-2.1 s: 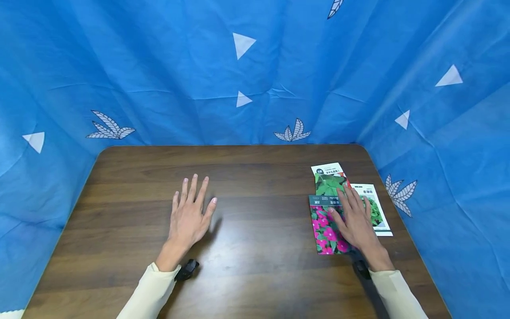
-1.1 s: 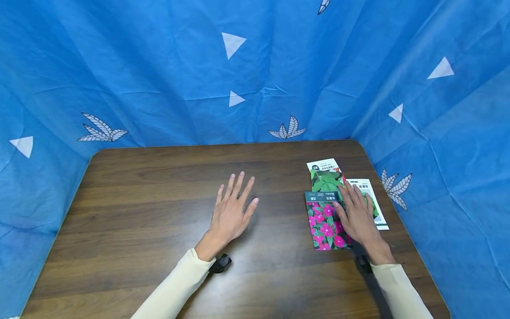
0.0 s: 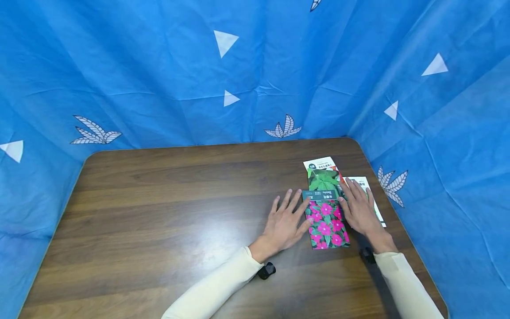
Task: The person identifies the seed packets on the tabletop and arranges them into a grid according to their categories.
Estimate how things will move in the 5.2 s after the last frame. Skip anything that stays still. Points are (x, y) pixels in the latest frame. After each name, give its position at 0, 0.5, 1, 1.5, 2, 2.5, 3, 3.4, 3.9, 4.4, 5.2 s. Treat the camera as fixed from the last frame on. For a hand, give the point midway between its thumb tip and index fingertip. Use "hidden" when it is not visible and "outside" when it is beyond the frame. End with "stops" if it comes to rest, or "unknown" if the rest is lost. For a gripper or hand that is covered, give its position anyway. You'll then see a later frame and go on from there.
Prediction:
pink flower seed packet: (325, 219) (325, 219) (325, 219) (325, 219) (323, 219) (322, 220) (318, 222) (313, 224) (306, 227) (299, 229) (281, 236)
left hand: (311, 211) (326, 213) (336, 223) (334, 228) (331, 231) (330, 233) (327, 235) (322, 237) unknown
right hand: (343, 191) (345, 192) (342, 193) (340, 193) (337, 194) (335, 193) (331, 195) (329, 195) (324, 197) stops

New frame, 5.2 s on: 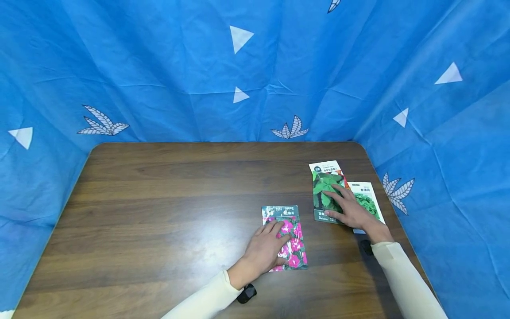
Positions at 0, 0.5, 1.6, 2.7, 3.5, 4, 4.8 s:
pink flower seed packet: (284, 237) (272, 238) (237, 248) (210, 259) (204, 264) (201, 266) (201, 267)
green mimosa leaf seed packet: (330, 197) (330, 197) (330, 197) (330, 197) (330, 197) (326, 197) (318, 205)
left hand: (290, 252) (278, 255) (241, 267) (214, 279) (208, 285) stops
right hand: (326, 203) (326, 203) (325, 203) (324, 204) (321, 205) (319, 207) (310, 215)

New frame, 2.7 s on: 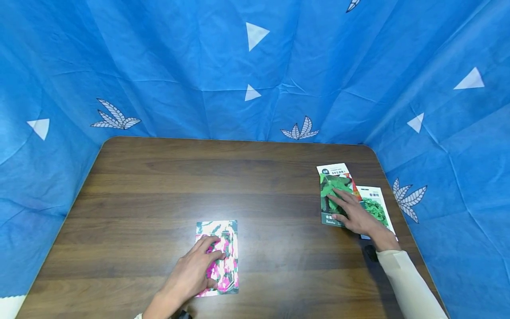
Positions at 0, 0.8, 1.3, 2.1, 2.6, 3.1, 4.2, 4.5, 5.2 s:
pink flower seed packet: (216, 257) (210, 261) stops
green mimosa leaf seed packet: (338, 200) (338, 200) (334, 200) (325, 207) (320, 211) (314, 215) (300, 233) (296, 237) (291, 242)
left hand: (220, 277) (213, 282) stops
right hand: (332, 207) (329, 208) (327, 210) (318, 217) (313, 222) (307, 228) (291, 246) (287, 251) (280, 256)

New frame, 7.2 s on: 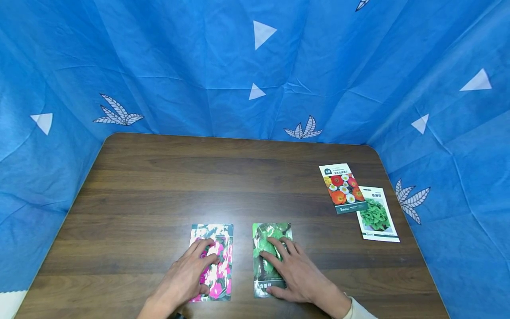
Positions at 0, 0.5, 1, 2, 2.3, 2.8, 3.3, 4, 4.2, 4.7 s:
right hand: (260, 273) (260, 273) (260, 273) (267, 257) (277, 241) (292, 222) (305, 208) (328, 196) (333, 195) (337, 194)

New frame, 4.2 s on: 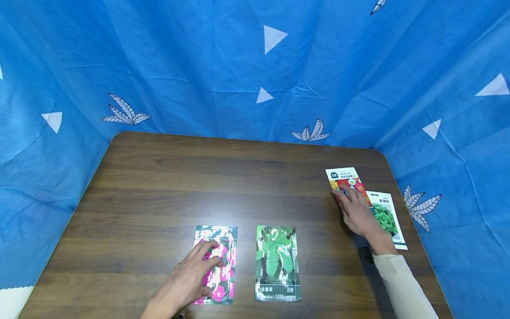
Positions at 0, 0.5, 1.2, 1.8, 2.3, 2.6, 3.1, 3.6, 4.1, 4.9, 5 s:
red and orange poppy seed packet: (348, 191) (348, 192) (345, 191) (336, 190) (328, 190) (321, 190) (311, 190) (297, 189) (286, 187) (271, 188) (268, 188)
right hand: (339, 200) (344, 198) (338, 198) (328, 198) (319, 198) (312, 199) (302, 199) (287, 199) (275, 198) (257, 197) (254, 197)

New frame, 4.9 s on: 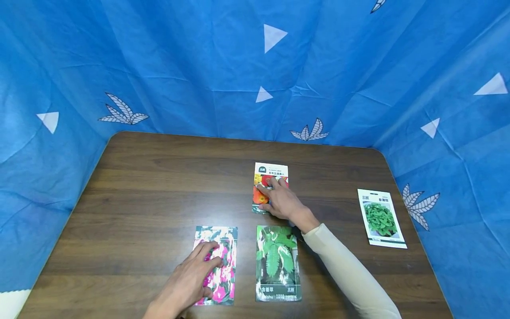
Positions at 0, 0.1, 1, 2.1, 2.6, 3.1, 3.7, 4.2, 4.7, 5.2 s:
red and orange poppy seed packet: (271, 188) (268, 188) (248, 189) (230, 190) (225, 191) stops
right hand: (256, 197) (253, 197) (232, 198) (213, 199) (208, 200) (207, 200) (213, 197) (248, 184) (278, 182) (308, 186)

